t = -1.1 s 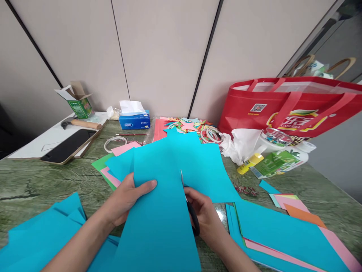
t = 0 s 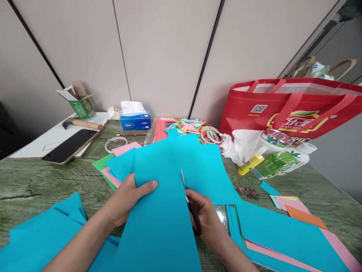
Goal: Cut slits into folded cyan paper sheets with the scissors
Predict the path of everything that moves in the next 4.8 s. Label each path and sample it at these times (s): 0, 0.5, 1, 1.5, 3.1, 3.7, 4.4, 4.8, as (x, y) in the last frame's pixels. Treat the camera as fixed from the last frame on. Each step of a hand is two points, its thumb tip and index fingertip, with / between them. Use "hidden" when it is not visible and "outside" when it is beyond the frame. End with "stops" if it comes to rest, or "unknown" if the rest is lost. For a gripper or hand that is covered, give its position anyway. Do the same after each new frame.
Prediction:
black-handled scissors: (190, 206) (190, 206) (189, 205) (190, 208) (220, 181) (219, 178) (212, 184) (193, 201)
cyan paper sheet: (163, 195) (163, 195) (163, 195) (173, 179) (172, 185) (170, 170) (156, 148) (138, 138)
left hand: (156, 180)/(153, 164) (157, 179)/(155, 165) (157, 180)/(155, 169) (151, 171)/(141, 151) (137, 180)/(147, 164) (147, 184)/(150, 164) (143, 168)/(144, 152) (135, 160)/(132, 146)
right hand: (177, 217)/(173, 196) (176, 216)/(172, 195) (176, 212)/(171, 200) (176, 210)/(174, 195) (206, 178)/(214, 167) (204, 179)/(211, 166) (202, 182)/(202, 172) (184, 208)/(182, 193)

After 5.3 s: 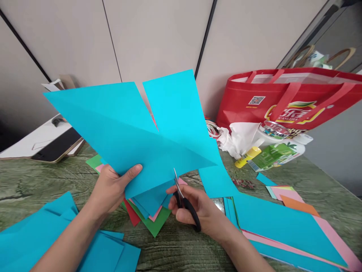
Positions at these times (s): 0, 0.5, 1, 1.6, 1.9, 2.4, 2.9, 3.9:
cyan paper sheet: (147, 138) (149, 140) (151, 140) (152, 141) (151, 141) (150, 140) (150, 139) (154, 141)
left hand: (141, 165)/(135, 145) (144, 167)/(140, 149) (144, 167)/(143, 155) (143, 167)/(143, 155) (143, 166)/(143, 153) (141, 167)/(141, 153) (142, 167)/(141, 151) (143, 168)/(144, 155)
right hand: (176, 216)/(169, 194) (176, 215)/(169, 195) (175, 216)/(169, 197) (173, 211)/(170, 199) (172, 209)/(169, 199) (174, 208)/(171, 198) (174, 206)/(171, 200) (172, 209)/(170, 196)

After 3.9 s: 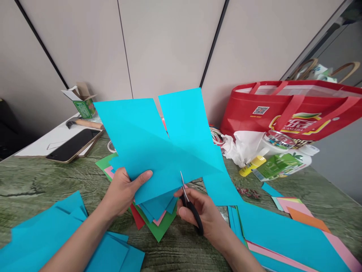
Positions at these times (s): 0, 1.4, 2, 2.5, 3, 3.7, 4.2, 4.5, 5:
cyan paper sheet: (162, 146) (163, 146) (167, 150) (166, 150) (167, 150) (170, 154) (169, 154) (170, 154) (163, 161)
left hand: (153, 171)/(152, 158) (152, 174)/(149, 165) (153, 176)/(154, 168) (153, 177)/(149, 168) (153, 174)/(154, 169) (155, 177)/(156, 165) (156, 177)/(156, 167) (155, 176)/(154, 167) (159, 180)/(160, 170)
right hand: (178, 212)/(176, 200) (178, 208)/(176, 200) (179, 208)/(176, 201) (178, 206)/(177, 201) (177, 206)/(177, 201) (179, 208)/(186, 209) (178, 207)/(180, 205) (178, 206)/(181, 207) (181, 205)/(181, 179)

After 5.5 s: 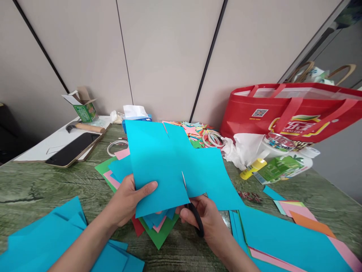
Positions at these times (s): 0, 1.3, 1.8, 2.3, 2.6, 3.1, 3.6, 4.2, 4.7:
black-handled scissors: (191, 206) (191, 205) (191, 205) (192, 206) (192, 206) (193, 204) (191, 211) (211, 186) (202, 190)
cyan paper sheet: (163, 166) (163, 166) (162, 166) (164, 166) (163, 166) (162, 171) (140, 155) (161, 180) (161, 184)
left hand: (157, 184)/(159, 166) (158, 182)/(155, 162) (157, 181)/(155, 162) (159, 183)/(158, 165) (158, 183)/(158, 165) (160, 185)/(159, 166) (147, 172)/(139, 152) (151, 183)/(156, 166) (151, 193)/(158, 173)
right hand: (181, 211)/(180, 199) (182, 209)/(177, 199) (180, 210)/(176, 200) (182, 212)/(178, 198) (181, 213)/(177, 201) (182, 212)/(181, 187) (180, 226)/(181, 210) (200, 186)/(204, 180) (193, 192)/(196, 184)

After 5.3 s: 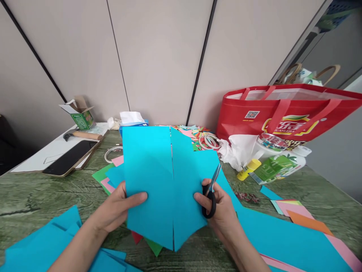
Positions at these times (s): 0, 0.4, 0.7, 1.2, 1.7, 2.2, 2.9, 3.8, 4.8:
black-handled scissors: (210, 193) (221, 187) (219, 188) (204, 200) (184, 213) (187, 211) (188, 209) stops
cyan paper sheet: (165, 185) (165, 175) (165, 174) (160, 167) (162, 166) (156, 175) (153, 177) (153, 176) (156, 180)
left hand: (145, 192)/(151, 173) (147, 183)/(149, 167) (148, 183)/(152, 170) (146, 180)/(147, 165) (147, 180)/(146, 164) (154, 187)/(153, 171) (155, 186)/(156, 173) (156, 185)/(155, 171) (157, 187)/(159, 174)
right hand: (197, 193)/(204, 187) (204, 187)/(211, 174) (204, 187)/(211, 178) (191, 205)/(193, 188) (179, 221)/(170, 209) (178, 216)/(174, 207) (179, 216)/(175, 209) (178, 215)/(175, 209) (176, 221)/(177, 206)

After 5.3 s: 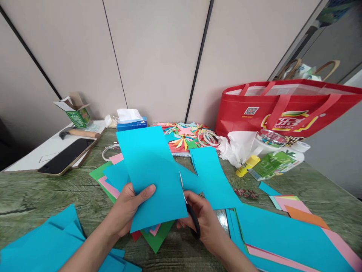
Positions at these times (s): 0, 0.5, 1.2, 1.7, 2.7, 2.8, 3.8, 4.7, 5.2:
black-handled scissors: (188, 206) (188, 205) (188, 204) (188, 203) (187, 203) (189, 201) (198, 195) (187, 208) (189, 209)
cyan paper sheet: (154, 178) (154, 177) (154, 177) (153, 178) (153, 178) (153, 178) (148, 173) (153, 184) (156, 188)
left hand: (154, 185)/(155, 171) (154, 185)/(157, 172) (154, 185)/(156, 173) (154, 185)/(154, 170) (154, 185)/(155, 171) (153, 184)/(156, 174) (150, 180)/(153, 171) (151, 184)/(152, 180) (154, 185)/(154, 180)
right hand: (174, 217)/(174, 205) (175, 214)/(175, 205) (178, 210)/(173, 201) (177, 210)/(172, 201) (178, 209)/(171, 201) (182, 200)/(179, 198) (184, 196)/(191, 186) (176, 228)/(171, 205) (179, 217)/(172, 204)

